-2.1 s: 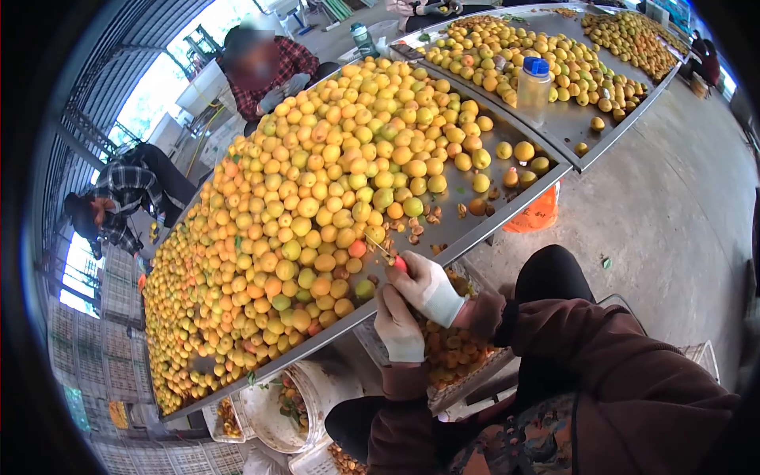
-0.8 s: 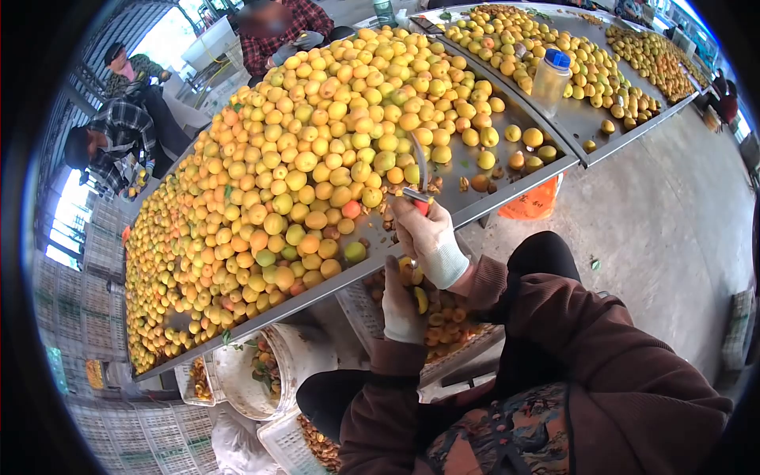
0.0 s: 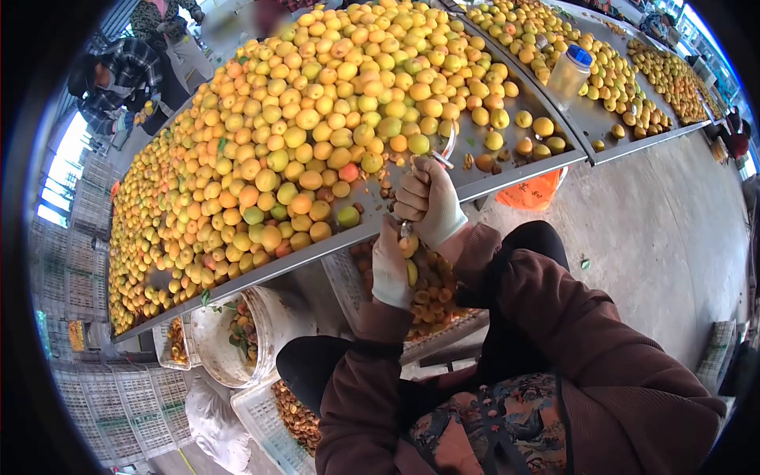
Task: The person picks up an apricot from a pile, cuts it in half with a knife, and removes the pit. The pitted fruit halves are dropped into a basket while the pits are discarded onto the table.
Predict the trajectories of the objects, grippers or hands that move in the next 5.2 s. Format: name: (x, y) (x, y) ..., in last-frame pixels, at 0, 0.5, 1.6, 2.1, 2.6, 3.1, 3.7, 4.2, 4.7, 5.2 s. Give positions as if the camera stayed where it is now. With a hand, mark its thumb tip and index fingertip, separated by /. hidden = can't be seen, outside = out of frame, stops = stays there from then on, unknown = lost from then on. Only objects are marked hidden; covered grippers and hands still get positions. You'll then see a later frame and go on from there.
curved knife with red handle: (443, 160) (387, 200) (409, 185) (401, 202) (398, 206) (395, 209) (390, 225) (389, 216) (385, 217) (380, 222)
yellow-green apricot: (493, 140) (493, 140) (406, 226) (382, 220) (381, 225) (365, 216) (373, 216) (370, 208) (363, 208) (361, 212)
left hand: (406, 230)/(400, 223) (375, 214)/(385, 207) (388, 213)/(411, 208) (359, 220)/(380, 200) (378, 219)/(380, 207) (354, 217)/(353, 194) (358, 214)/(372, 201) (359, 205)/(368, 191) (354, 204)/(374, 199) (353, 205)/(372, 199)
right hand: (418, 163)/(429, 179) (379, 202)/(380, 190) (404, 209)/(398, 205) (402, 214)/(397, 218) (398, 216)/(395, 225) (395, 221)/(398, 216) (390, 238)/(396, 232) (388, 232)/(393, 215) (384, 231)/(395, 222) (381, 237)/(391, 223)

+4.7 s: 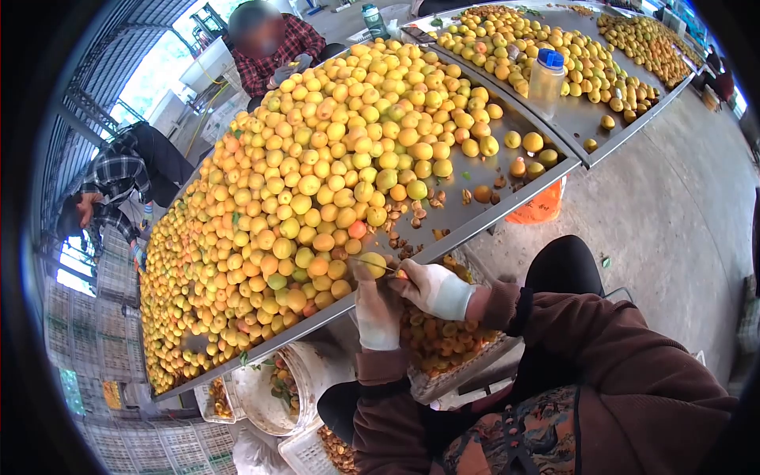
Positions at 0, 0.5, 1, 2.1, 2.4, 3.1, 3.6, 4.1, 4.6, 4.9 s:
curved knife with red handle: (393, 271) (389, 277) (388, 284) (387, 283) (386, 260) (394, 298) (377, 282) (383, 328) (401, 251) (398, 256)
yellow-green apricot: (372, 266) (370, 272) (367, 279) hidden hidden hidden hidden hidden (403, 299) (399, 303)
left hand: (362, 267)/(380, 257) (359, 269)/(378, 258) (345, 283)/(370, 266) (378, 280)/(396, 268) (373, 275)/(388, 271) (395, 289)/(415, 280) (373, 287)/(389, 272) (393, 303)/(414, 304) (417, 312)/(404, 287) (392, 303)/(396, 280)
right hand: (394, 285)/(403, 273) (391, 291)/(400, 276) (394, 295)/(404, 282) (394, 290)/(400, 278) (385, 277)/(391, 271) (399, 299)/(404, 289) (383, 289)/(393, 280) (394, 319)/(395, 310) (390, 263)/(391, 272) (386, 270)/(394, 271)

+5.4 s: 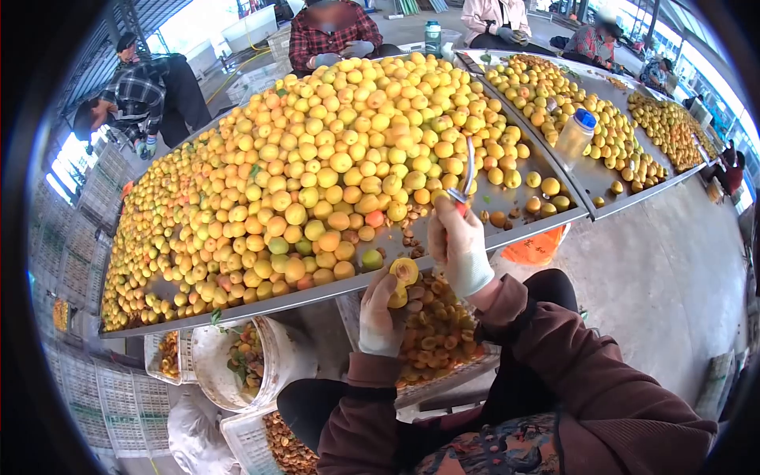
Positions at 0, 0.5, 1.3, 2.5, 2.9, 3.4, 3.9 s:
curved knife with red handle: (461, 198) (462, 220) (476, 198) (480, 199) (472, 204) (458, 211) (403, 305)
yellow-green apricot: (401, 280) (425, 282) (415, 283) (422, 277) (428, 286) hidden hidden
left hand: (389, 278)/(402, 264) (415, 283)/(419, 268) (431, 286)/(417, 263) (429, 283)/(425, 260) (412, 263)/(427, 264) (399, 263)/(421, 258) (394, 271)/(417, 261)
right hand: (439, 205)/(438, 224) (435, 210)/(439, 239) (449, 198)/(457, 223) (454, 205)/(464, 226) (446, 210)/(455, 230) (432, 213)/(440, 239) (389, 300)/(394, 302)

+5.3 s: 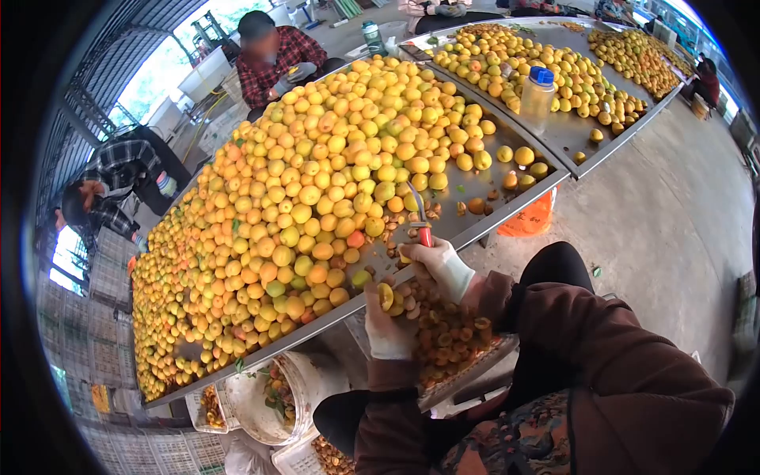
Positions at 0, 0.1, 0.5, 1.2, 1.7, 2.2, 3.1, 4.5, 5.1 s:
curved knife with red handle: (424, 226) (418, 227) (472, 147) (408, 244) (395, 275) (398, 270) (396, 288) (382, 290) (383, 286)
yellow apricot: (482, 159) (482, 159) (451, 201) (386, 284) (387, 289) (383, 288) (371, 285) (351, 282) (355, 279)
left hand: (381, 286)/(390, 283) (400, 292)/(396, 287) (417, 298)/(417, 290) (367, 286)/(386, 272) (372, 291)/(383, 272) (394, 286)/(379, 269) (363, 288)/(367, 269) (346, 280)/(355, 265) (351, 278)/(369, 266)
right hand: (403, 251)/(404, 252) (404, 238)/(405, 236) (477, 164)/(480, 151) (410, 267)/(405, 260) (403, 287)/(396, 285) (402, 284)/(398, 283) (397, 301)/(396, 295) (386, 300)/(388, 295) (385, 299)/(389, 292)

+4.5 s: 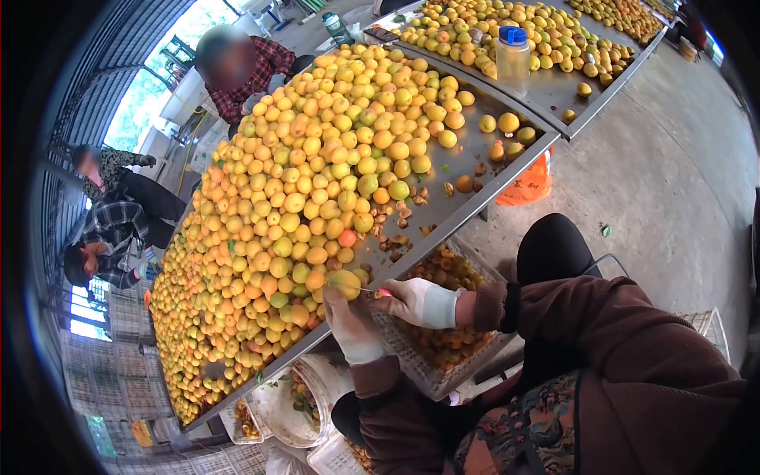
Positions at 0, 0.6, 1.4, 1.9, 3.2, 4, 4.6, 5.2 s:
curved knife with red handle: (372, 291) (372, 288) (370, 254) (379, 280) (411, 247) (379, 289) (463, 153) (430, 194)
yellow apricot: (344, 285) (347, 283) hidden hidden (408, 300) (421, 300) (429, 300) hidden
brownish-orange apricot: (463, 184) (463, 184) (463, 184) (463, 184) (463, 184) (463, 184) (463, 184) (422, 231)
left hand: (330, 290)/(340, 271) (332, 289)/(352, 271) (358, 286)/(367, 264) (396, 280)/(410, 274) (382, 294)/(399, 281) (354, 287)/(376, 268) (420, 289)/(415, 284) (394, 283)/(409, 278)
right hand: (375, 303)/(380, 294) (374, 301)/(380, 291) (370, 274)/(375, 263) (395, 287)/(403, 280) (380, 252)/(397, 264) (385, 296)/(380, 280) (458, 169)/(461, 159) (433, 201)/(443, 208)

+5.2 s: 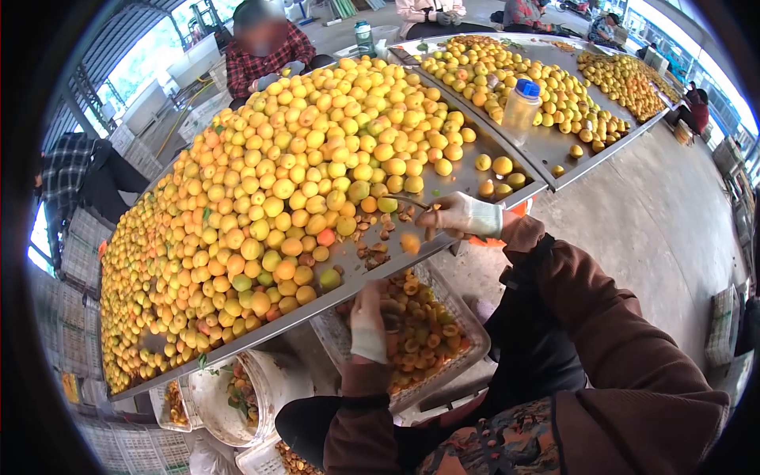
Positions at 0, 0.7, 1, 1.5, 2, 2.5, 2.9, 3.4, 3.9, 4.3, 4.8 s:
curved knife with red handle: (427, 208) (494, 150) (490, 179) (446, 203) (391, 234) (374, 235) (366, 271) (368, 279) (367, 288) (364, 283) (353, 278)
large orange-yellow apricot: (502, 165) (489, 169) (469, 184) (401, 233) (377, 253) (349, 275) (353, 284) (343, 283) (343, 286) (338, 272) (329, 271)
small yellow apricot: (483, 163) (479, 159) (446, 189) (359, 242) stops
greenish-yellow apricot: (515, 180) (506, 183) (494, 194) (477, 202) (457, 213) (431, 227) stops
blemished yellow apricot: (502, 191) (502, 191) (476, 204) (435, 223) (380, 247) (384, 241) (388, 234) stops
left hand: (373, 286)/(387, 285) (339, 282)/(349, 276) (339, 282)/(348, 275) (345, 280)/(354, 275) (359, 279)/(365, 271) (327, 277)/(359, 267) (319, 283)/(361, 276) (314, 286)/(347, 263) (313, 292)/(346, 271) (339, 282)/(340, 266) (326, 273)/(332, 261)
right hand: (431, 214)/(435, 224) (494, 161)/(494, 156) (490, 173)/(491, 168) (457, 160)/(459, 155) (397, 243)/(400, 225) (371, 252)/(369, 259) (367, 279)/(366, 291) (373, 283)/(366, 288) (367, 300)/(364, 295) (361, 288)/(357, 284) (351, 289)/(348, 279)

